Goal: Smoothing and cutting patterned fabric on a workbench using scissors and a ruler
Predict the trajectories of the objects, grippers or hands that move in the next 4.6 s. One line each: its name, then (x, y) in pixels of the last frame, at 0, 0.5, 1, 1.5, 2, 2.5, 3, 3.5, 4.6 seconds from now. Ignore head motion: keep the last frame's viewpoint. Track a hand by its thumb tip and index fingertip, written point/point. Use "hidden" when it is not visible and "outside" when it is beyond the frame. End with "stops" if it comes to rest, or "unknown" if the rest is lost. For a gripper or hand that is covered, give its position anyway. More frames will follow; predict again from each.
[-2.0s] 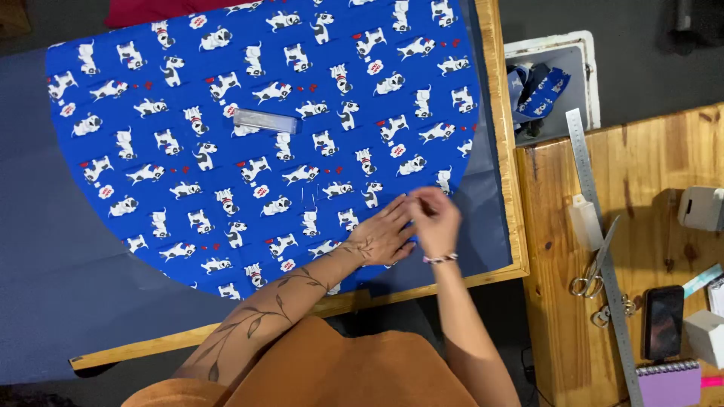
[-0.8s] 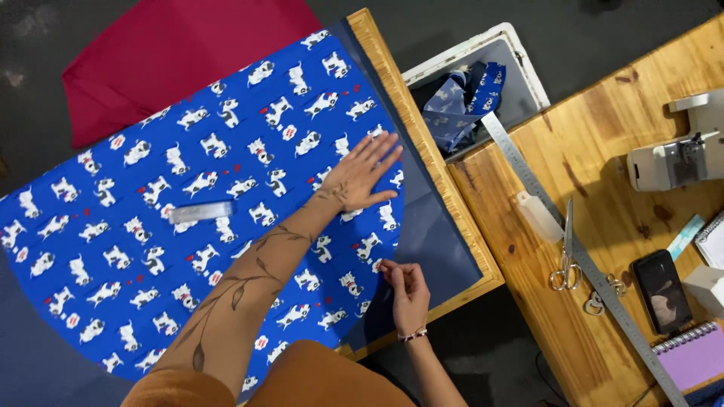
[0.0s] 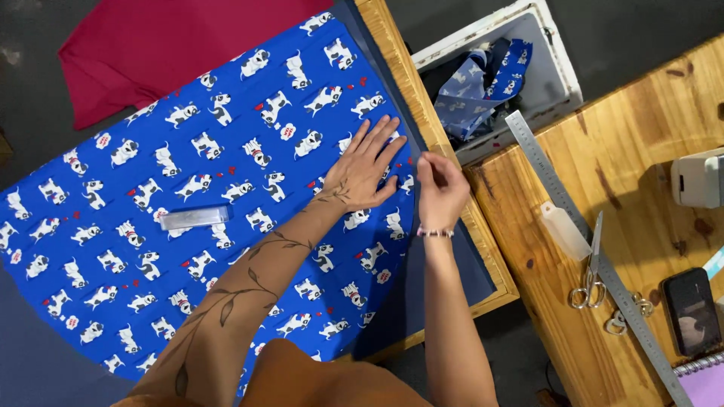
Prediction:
left hand: (398, 176)/(408, 135) (405, 184)/(407, 133) (403, 185)/(408, 139) (390, 179)/(408, 141) (389, 179)/(405, 143) (390, 179)/(406, 147) (391, 166)/(408, 153) (393, 145)/(397, 122) (394, 134)/(387, 88)
right hand: (420, 160)/(424, 154) (420, 175)/(425, 172) (410, 166)/(414, 163) (408, 165)/(408, 163) (409, 160)/(409, 158) (406, 154)/(421, 155) (289, 291)/(292, 288) (278, 282)/(271, 278) (389, 110)/(394, 108)

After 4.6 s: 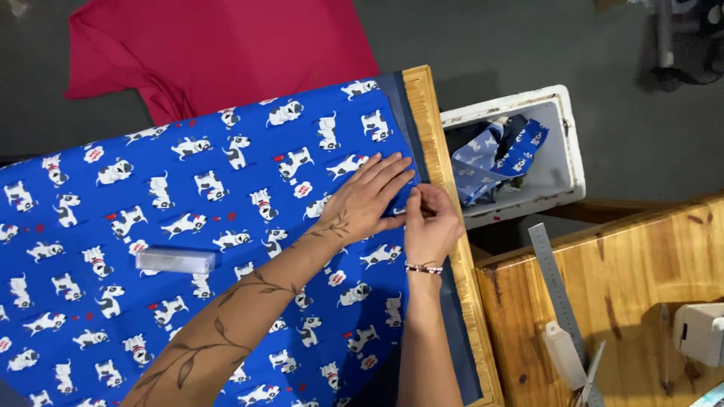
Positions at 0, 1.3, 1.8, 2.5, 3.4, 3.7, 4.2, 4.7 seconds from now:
navy vinyl sheet: (458, 356) (458, 356) (458, 356) (458, 356) (448, 350) (451, 350) (472, 374) outside
left hand: (413, 216)/(416, 172) (416, 217)/(411, 165) (403, 213)/(410, 172) (396, 217)/(412, 173) (384, 182)/(388, 183) (383, 182)/(389, 182) (401, 197)/(418, 184) (406, 199)/(421, 177)
right hand: (412, 190)/(418, 188) (419, 189)/(419, 184) (419, 182)/(416, 178) (423, 177)/(443, 179) (388, 207)/(389, 190) (387, 206)/(389, 191) (431, 203)/(439, 191) (323, 339)/(319, 327)

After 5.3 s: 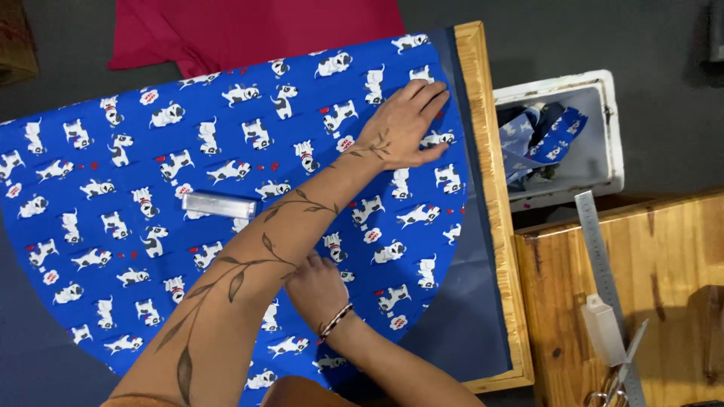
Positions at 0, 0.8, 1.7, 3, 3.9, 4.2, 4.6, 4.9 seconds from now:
left hand: (449, 145)/(448, 92) (444, 135)/(445, 76) (439, 136)/(440, 71) (439, 140)/(433, 63) (436, 112)/(426, 56) (428, 107)/(427, 58) (434, 112)/(429, 59) (430, 107)/(427, 60)
right hand: (296, 271)/(294, 278) (314, 267)/(312, 259) (425, 198)/(422, 196) (446, 83)/(447, 76) (445, 71)/(441, 72) (438, 67)/(436, 67) (456, 95)/(470, 84) (443, 182)/(441, 170)

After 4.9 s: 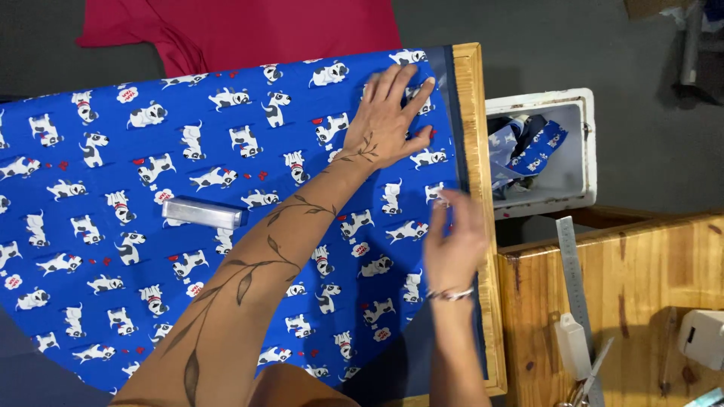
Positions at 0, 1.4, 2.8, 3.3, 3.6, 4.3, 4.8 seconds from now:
left hand: (431, 127)/(431, 80) (196, 392)/(197, 359) outside outside outside outside outside
right hand: (442, 204)/(440, 193) (281, 301)/(279, 294) (178, 399)/(177, 398) (183, 391)/(182, 387) (173, 394)/(174, 392) outside (268, 315)/(264, 297)

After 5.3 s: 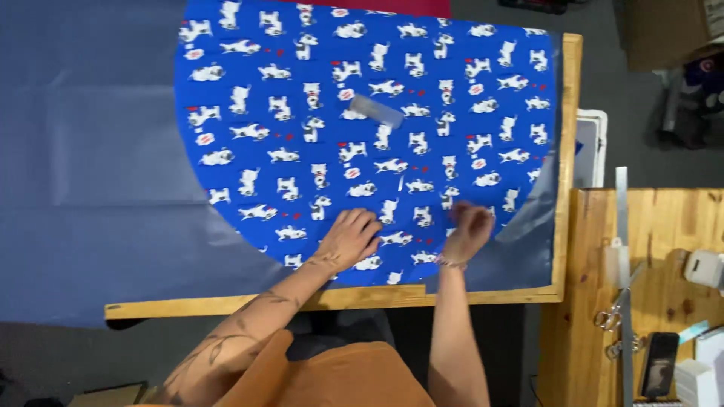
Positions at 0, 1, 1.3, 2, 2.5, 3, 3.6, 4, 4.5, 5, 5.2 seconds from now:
left hand: (380, 238)/(378, 227) (277, 188)/(277, 150) (262, 192)/(263, 154) (228, 202)/(242, 180) (220, 198)/(218, 196) (201, 203)/(205, 196) (207, 217)/(206, 199) (207, 216)/(203, 196) (206, 218)/(202, 200) (202, 212)/(199, 202) (214, 202)/(202, 198)
right hand: (475, 205)/(470, 210) (535, 168)/(531, 173) (526, 166)/(523, 173) (358, 245)/(359, 244) (235, 210)/(237, 212) (235, 216)/(234, 213) (237, 212)/(236, 210) (236, 211)/(236, 210) (220, 203)/(244, 206) (412, 189)/(427, 189) (412, 182)/(421, 178)

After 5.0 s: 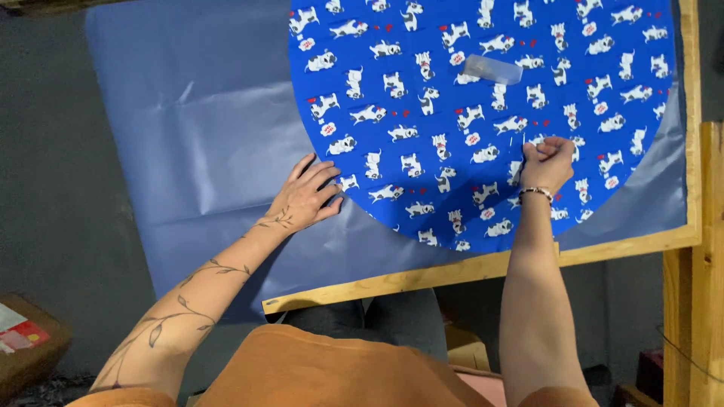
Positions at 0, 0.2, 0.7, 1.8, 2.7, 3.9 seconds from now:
left hand: (344, 197)/(338, 188) (352, 186)/(337, 185) (360, 180)/(357, 142) (334, 127)/(331, 73) (310, 142)/(304, 87) (310, 143)/(298, 104)
right hand: (526, 146)/(547, 142) (520, 140)/(532, 134) (464, 155)/(467, 152) (476, 171)/(475, 171) (307, 128)/(312, 126) (317, 120)/(314, 121)

